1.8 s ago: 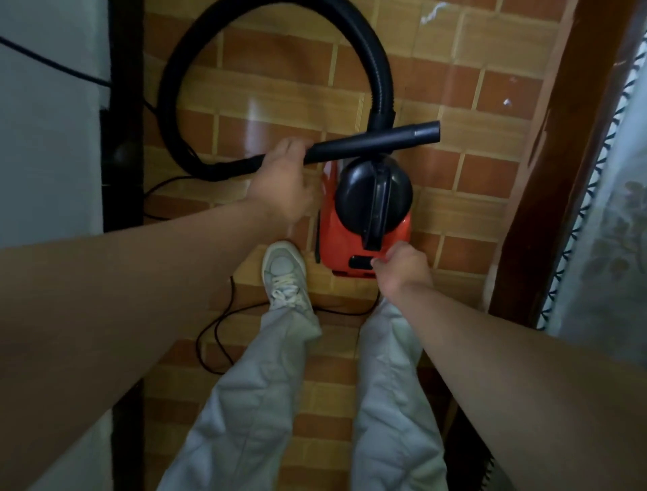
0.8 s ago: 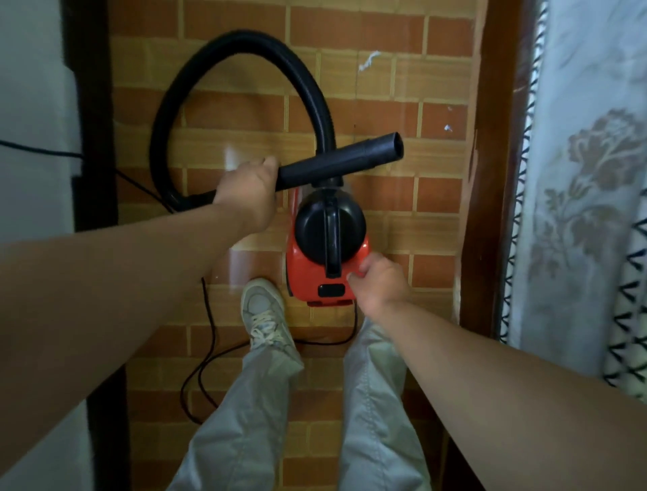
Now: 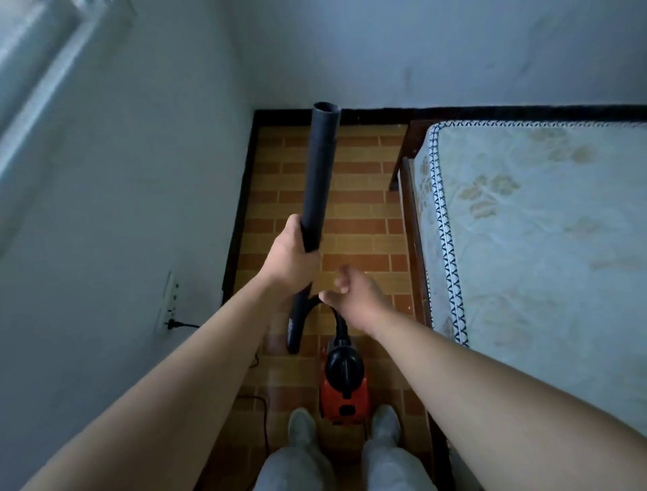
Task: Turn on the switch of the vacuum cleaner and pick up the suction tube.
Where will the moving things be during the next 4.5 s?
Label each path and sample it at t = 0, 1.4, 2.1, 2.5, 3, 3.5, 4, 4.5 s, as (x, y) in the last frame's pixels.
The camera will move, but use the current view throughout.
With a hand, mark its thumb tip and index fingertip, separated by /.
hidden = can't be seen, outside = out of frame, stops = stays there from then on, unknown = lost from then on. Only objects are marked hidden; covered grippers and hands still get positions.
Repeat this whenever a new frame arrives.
black vacuum suction tube with hose: (313, 218) (274, 53) outside (176, 33) (355, 186) (367, 254) (366, 318) (347, 342)
left hand: (314, 252)/(311, 229) (311, 40)/outside outside (250, 76)/(269, 103) (356, 241)/(362, 245) (343, 314)/(348, 313) (338, 376)/(333, 366) (337, 418)/(321, 401)
right hand: (320, 287)/(334, 265) (293, 133)/(316, 114) (308, 154)/(316, 141) (309, 228)/(321, 217) (399, 292)/(400, 289) (389, 321)/(392, 318) (373, 370)/(380, 372) (344, 367)/(355, 375)

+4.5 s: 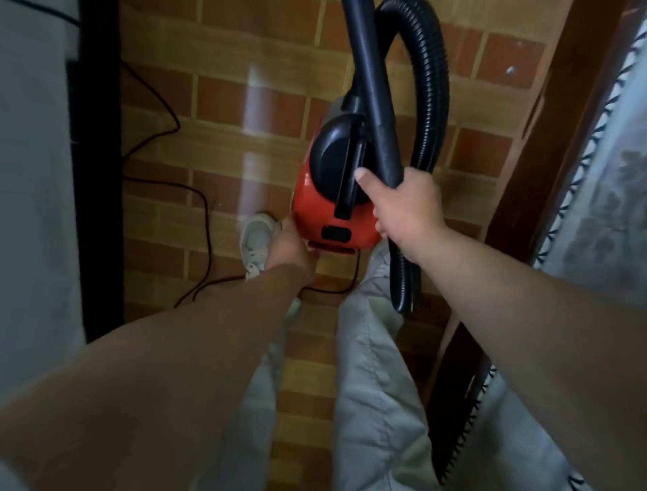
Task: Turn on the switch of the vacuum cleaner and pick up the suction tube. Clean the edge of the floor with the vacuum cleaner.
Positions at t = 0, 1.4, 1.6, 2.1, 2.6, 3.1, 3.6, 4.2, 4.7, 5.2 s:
black vacuum suction tube with hose: (376, 96) (370, 86) (370, 86) (374, 55) hidden hidden hidden hidden hidden hidden
left hand: (319, 251)/(294, 218) (329, 234)/(293, 184) (329, 235)/(293, 186) (308, 207)/(283, 162) unknown
right hand: (353, 164)/(372, 188) (349, 167)/(363, 179) (349, 169)/(363, 180) (365, 166)/(382, 186) unknown

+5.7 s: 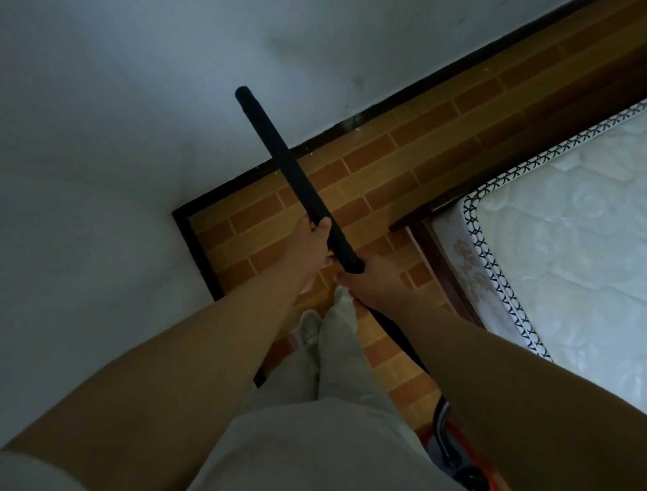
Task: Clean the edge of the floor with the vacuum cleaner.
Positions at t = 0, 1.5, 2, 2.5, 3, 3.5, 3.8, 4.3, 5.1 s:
black vacuum suction tube with hose: (307, 194) (259, 217) (250, 224) (238, 230) (224, 229) (223, 229) (231, 227) (248, 215) (230, 219)
left hand: (326, 220)/(324, 213) (268, 220)/(275, 226) (265, 227)/(271, 232) (252, 234)/(255, 237) (236, 229)/(238, 233) (234, 230)/(236, 232) (245, 228)/(233, 226) (264, 220)/(248, 216) (245, 223)/(234, 219)
right hand: (337, 277)/(345, 277) (288, 241)/(291, 242) (270, 234)/(279, 240) (257, 239)/(265, 245) (241, 232)/(250, 238) (237, 235)/(247, 241) (247, 232)/(257, 239) (264, 225)/(274, 233) (247, 227)/(256, 235)

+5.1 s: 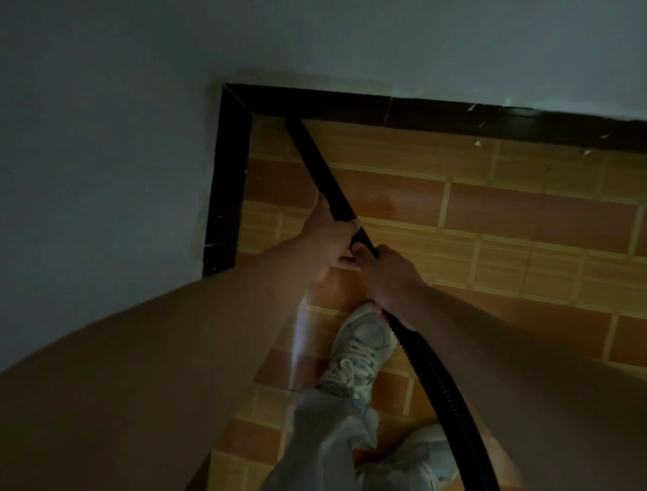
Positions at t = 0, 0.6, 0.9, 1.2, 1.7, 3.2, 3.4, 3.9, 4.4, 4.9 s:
black vacuum suction tube with hose: (333, 192) (296, 196) (299, 191) (300, 194) (311, 196) (474, 229) (491, 234) (535, 239) (464, 220) (474, 228)
left hand: (358, 226)/(340, 194) (319, 220)/(291, 190) (316, 208)/(297, 185) (317, 212)/(301, 190) (329, 217)/(309, 192) (489, 258)/(450, 212) (501, 264)/(464, 217) (545, 271)/(505, 219) (473, 250)/(442, 207) (484, 257)/(451, 213)
right hand: (357, 241)/(361, 264) (321, 246)/(332, 261) (323, 235)/(334, 257) (321, 240)/(331, 260) (331, 243)/(342, 266) (479, 296)/(483, 322) (496, 302)/(489, 330) (529, 301)/(521, 332) (467, 279)/(464, 300) (479, 289)/(477, 315)

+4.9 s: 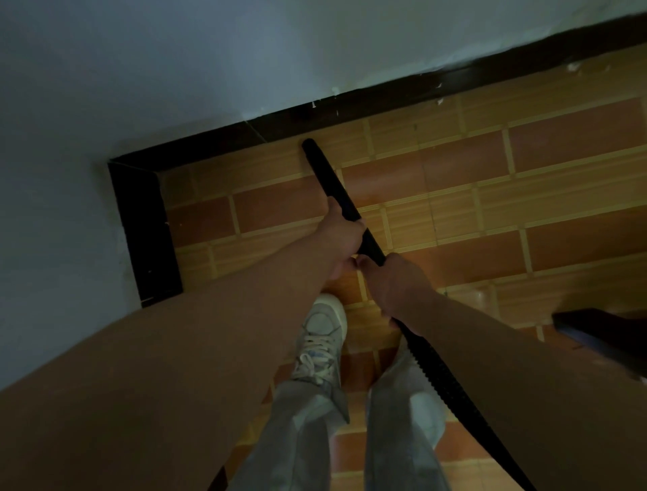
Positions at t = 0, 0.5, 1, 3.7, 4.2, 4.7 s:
black vacuum suction tube with hose: (345, 203) (287, 205) (213, 222) (469, 179) (504, 170) (542, 180)
left hand: (363, 225)/(331, 197) (308, 222)/(279, 201) (236, 233)/(217, 218) (479, 199)/(440, 171) unknown
right hand: (360, 254)/(376, 275) (304, 252)/(324, 270) (231, 261)/(255, 274) (483, 232)/(496, 259) (502, 229)/(504, 252) (538, 237)/(544, 265)

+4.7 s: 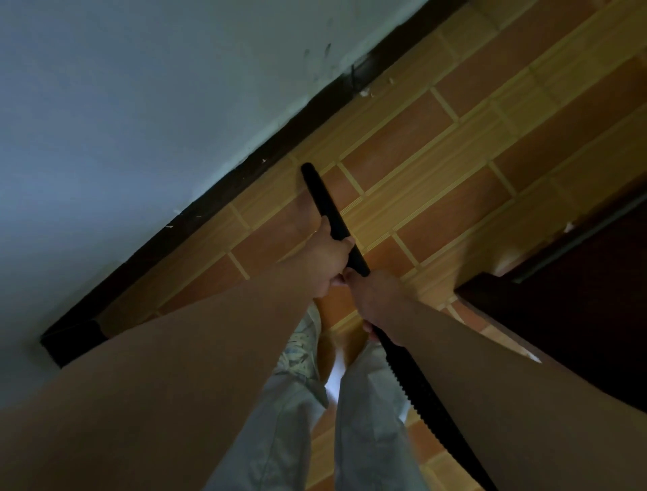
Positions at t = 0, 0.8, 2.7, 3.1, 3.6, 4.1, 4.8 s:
black vacuum suction tube with hose: (337, 223) (393, 177) (344, 200) (371, 173) (401, 132) (393, 103) (434, 75)
left hand: (354, 239)/(328, 214) (403, 196)/(377, 167) (358, 210)/(328, 193) (383, 190)/(360, 165) (405, 149)/(389, 121) (389, 126)/(382, 98) (433, 96)/(422, 75)
right hand: (347, 272)/(355, 296) (389, 221)/(390, 244) (359, 237)/(376, 256) (375, 220)/(376, 252) (382, 176)/(376, 200) (362, 142)/(349, 159) (401, 107)/(381, 113)

